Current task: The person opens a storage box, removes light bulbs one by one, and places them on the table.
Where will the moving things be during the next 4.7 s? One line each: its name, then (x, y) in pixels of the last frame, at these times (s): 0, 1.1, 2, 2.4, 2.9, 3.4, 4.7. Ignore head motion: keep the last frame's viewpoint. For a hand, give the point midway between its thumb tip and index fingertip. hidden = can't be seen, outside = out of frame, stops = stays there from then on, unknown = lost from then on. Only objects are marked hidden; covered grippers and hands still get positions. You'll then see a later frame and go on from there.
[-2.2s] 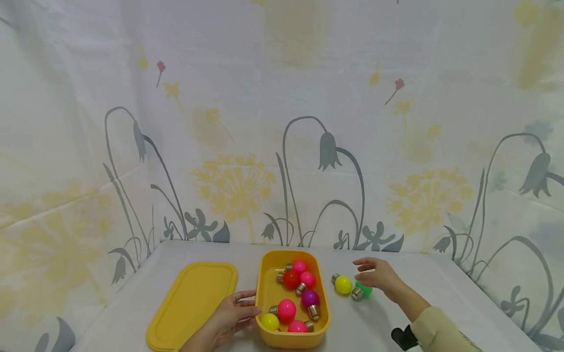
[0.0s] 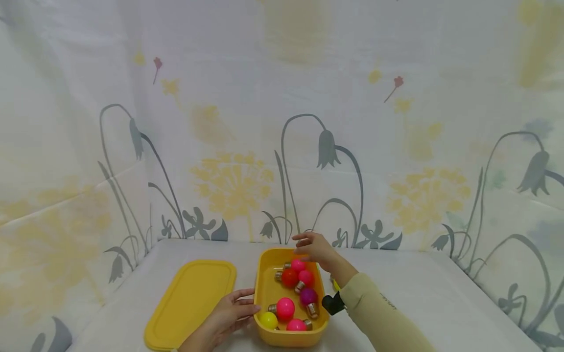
red light bulb: (288, 277) (269, 279) (267, 279) (267, 277) (279, 282) (297, 286) (351, 293)
right hand: (296, 245) (272, 275) (270, 277) (271, 273) (283, 280) (300, 284) (352, 290)

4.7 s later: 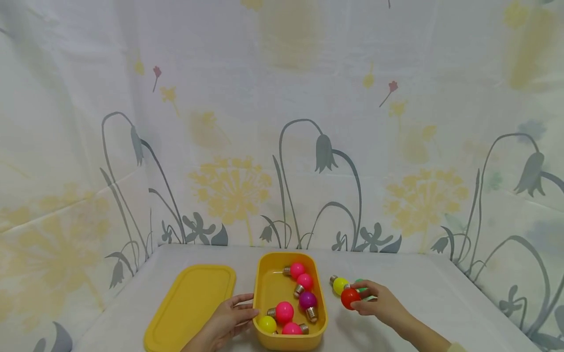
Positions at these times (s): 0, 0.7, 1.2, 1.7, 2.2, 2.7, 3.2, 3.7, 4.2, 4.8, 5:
red light bulb: (350, 297) (372, 300) stops
right hand: (351, 294) (374, 296) (379, 297) (375, 297) (382, 294) (382, 286) (372, 278) (354, 275) (340, 269) (320, 258) (313, 255)

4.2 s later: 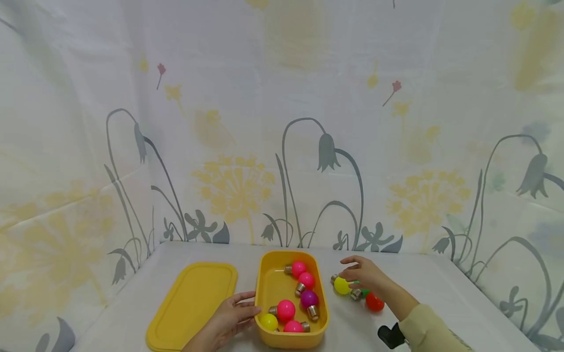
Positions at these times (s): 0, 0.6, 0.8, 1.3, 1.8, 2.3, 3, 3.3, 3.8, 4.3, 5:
pink light bulb: (297, 269) (297, 269) (297, 269) (297, 269) (297, 269) (270, 284) (269, 288) (267, 286) (270, 284) (277, 288) (311, 286)
right hand: (342, 268) (322, 257) (314, 253) (298, 247) (292, 249) (276, 264) (271, 285) (270, 283) (273, 281) (279, 285) (312, 284)

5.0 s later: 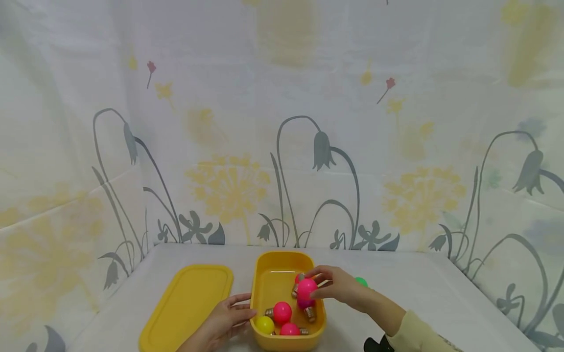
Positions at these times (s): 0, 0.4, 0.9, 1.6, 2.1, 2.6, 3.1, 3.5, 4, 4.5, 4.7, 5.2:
pink light bulb: (307, 287) (321, 291) (332, 294) (331, 299) (329, 298) stops
pink light bulb: (302, 282) (302, 282) (302, 282) (302, 282) (302, 282) (302, 282) (302, 282) (302, 282) (302, 282) (302, 282) (302, 282) (266, 301)
right hand: (308, 285) (322, 288) (333, 291) (333, 296) (332, 294) (336, 290) (329, 269) (319, 261) (305, 255) (294, 254) (293, 255) (279, 270)

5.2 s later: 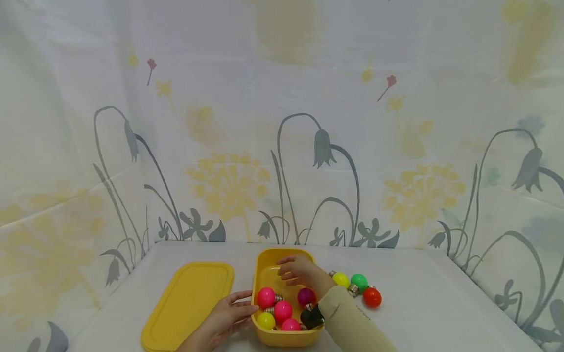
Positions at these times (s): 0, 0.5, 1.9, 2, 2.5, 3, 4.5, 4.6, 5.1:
pink light bulb: (267, 297) (266, 296) (264, 285) (264, 284) (275, 284) (294, 288) (339, 294) stops
right hand: (280, 267) (272, 291) (267, 280) (268, 279) (279, 278) (297, 283) (342, 288) (343, 289) (344, 293)

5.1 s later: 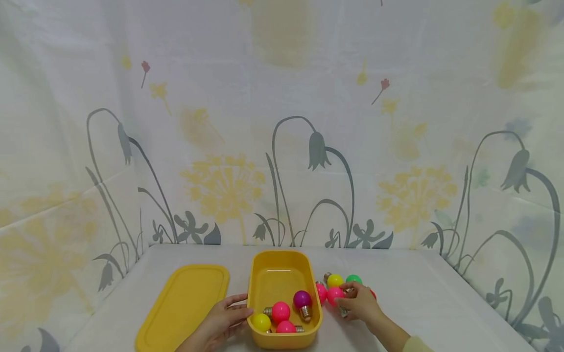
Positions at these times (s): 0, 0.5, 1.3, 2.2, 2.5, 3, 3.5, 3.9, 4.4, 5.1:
right hand: (340, 294) (341, 295) (348, 288) (335, 270) (328, 265) (314, 260) (299, 257) (289, 265) (277, 260) (281, 261)

